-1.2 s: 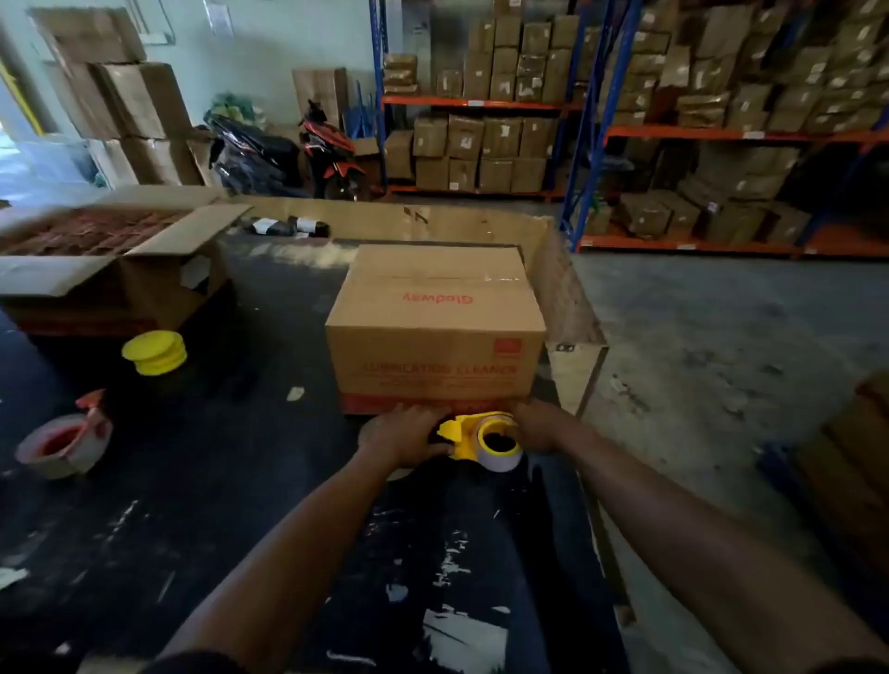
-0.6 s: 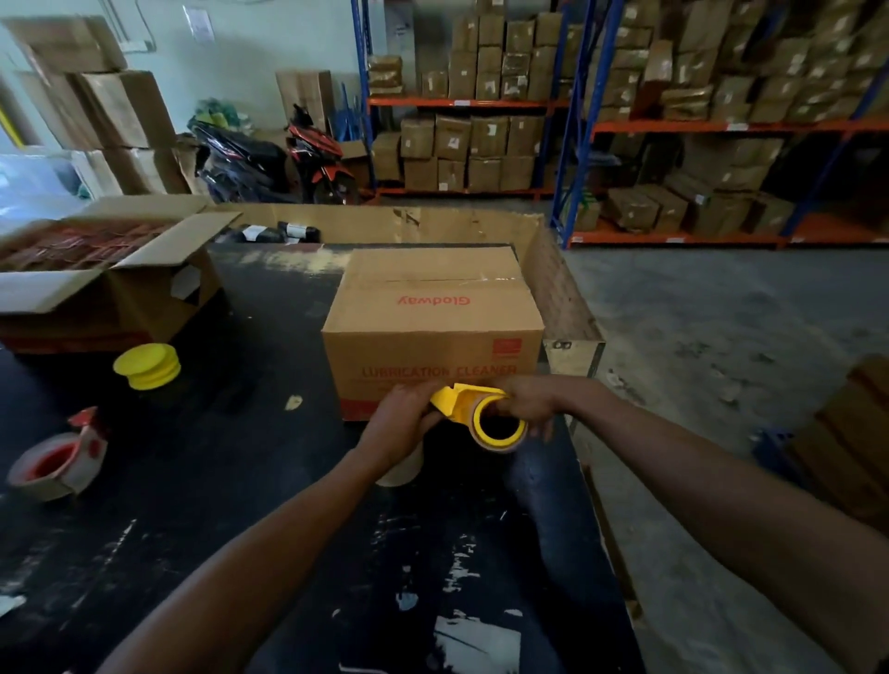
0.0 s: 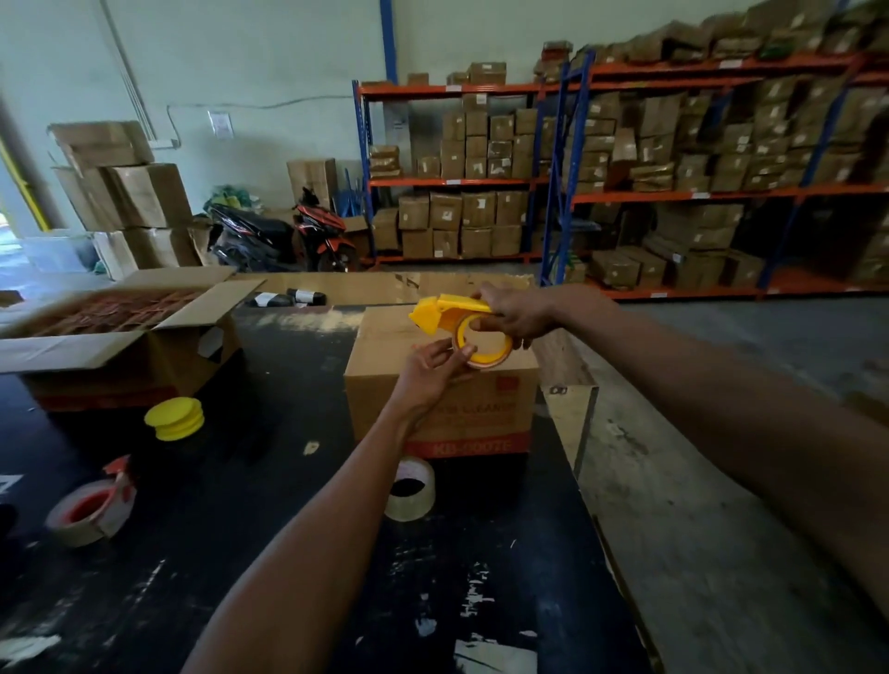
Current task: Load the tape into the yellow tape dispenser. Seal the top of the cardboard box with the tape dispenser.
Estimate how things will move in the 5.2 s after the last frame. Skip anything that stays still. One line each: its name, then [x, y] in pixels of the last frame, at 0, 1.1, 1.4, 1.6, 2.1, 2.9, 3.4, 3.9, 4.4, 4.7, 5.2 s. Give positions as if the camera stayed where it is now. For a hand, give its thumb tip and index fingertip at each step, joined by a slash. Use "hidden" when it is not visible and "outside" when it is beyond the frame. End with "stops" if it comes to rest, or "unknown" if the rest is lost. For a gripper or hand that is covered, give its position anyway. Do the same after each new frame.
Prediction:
yellow tape dispenser: [460, 322] [474, 289] [468, 299] [470, 300] [464, 319] [442, 316] [436, 296] [434, 289] [457, 282] [466, 293] [462, 290]
empty white tape core: [485, 343] [500, 370] [503, 471] [504, 486] stops
clear packing tape roll: [408, 489] [408, 489] [408, 489] [408, 489] [416, 477] [439, 365] [451, 317] [446, 311] [475, 302] [487, 310] [485, 313]
left hand: [470, 349]/[472, 345] [484, 378]/[482, 393] [494, 465]/[474, 475] [498, 481]/[477, 495] [426, 437]/[405, 452] [469, 402]/[418, 345] [486, 347]/[424, 297] [476, 343]/[414, 296] [490, 350]/[440, 291] [454, 345]/[445, 308] [434, 326]/[437, 317]
right hand: [472, 323]/[470, 300] [471, 271]/[471, 248] [469, 273]/[468, 260] [471, 274]/[469, 263] [461, 290]/[464, 288] [440, 288]/[445, 285] [448, 265]/[449, 263] [448, 261]/[450, 260] [468, 292]/[463, 278] [482, 299]/[470, 291] [475, 301]/[458, 290]

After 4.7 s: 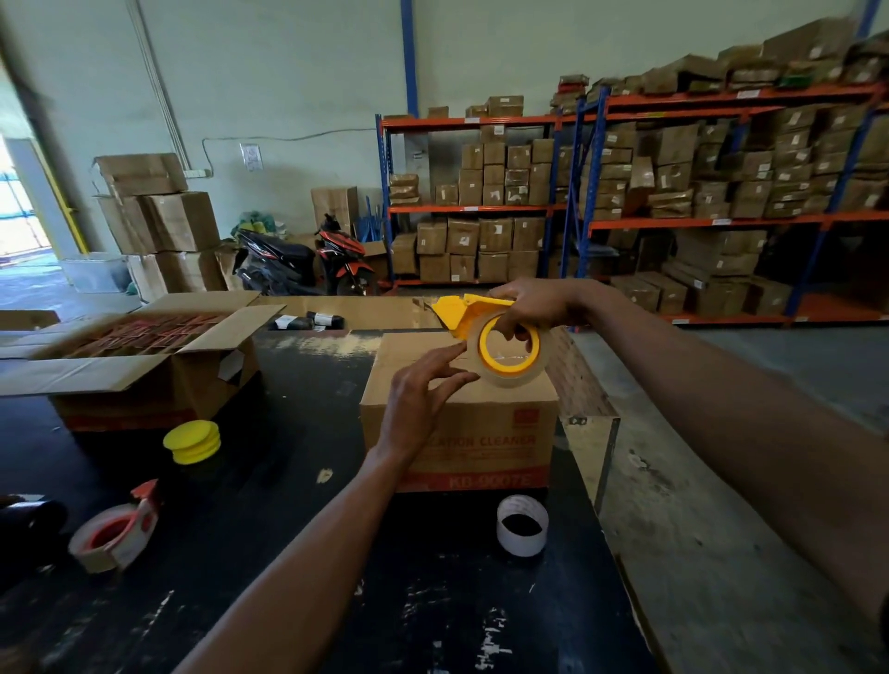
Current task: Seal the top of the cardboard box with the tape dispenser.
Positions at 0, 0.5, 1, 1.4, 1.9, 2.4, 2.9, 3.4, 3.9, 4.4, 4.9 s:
yellow tape dispenser: [485, 325] [480, 323] [501, 331] [499, 342] [508, 349] [522, 384] [514, 392] [513, 393] [519, 416] [521, 426] [510, 463]
clear packing tape roll: [507, 347] [504, 350] [523, 358] [525, 363] [531, 375] [536, 425] [536, 428] [537, 416] [543, 455] [543, 466] [537, 488]
left hand: [472, 378]/[463, 341] [452, 359]/[455, 350] [446, 323]/[448, 326] [442, 339]/[460, 341] [477, 357]/[481, 358] [503, 356]/[508, 359] [512, 372]/[517, 372] [502, 385]/[519, 378] [513, 385]/[519, 370] [517, 389]/[520, 370] [519, 389]/[519, 368]
right hand: [500, 332]/[488, 323] [493, 334]/[477, 322] [509, 344]/[509, 340] [503, 350]/[488, 309] [511, 357]/[492, 312] [513, 387]/[536, 372] [509, 391]/[531, 387] [511, 381]/[530, 375] [512, 413]/[536, 407] [514, 425]/[540, 421] [520, 453]/[527, 458]

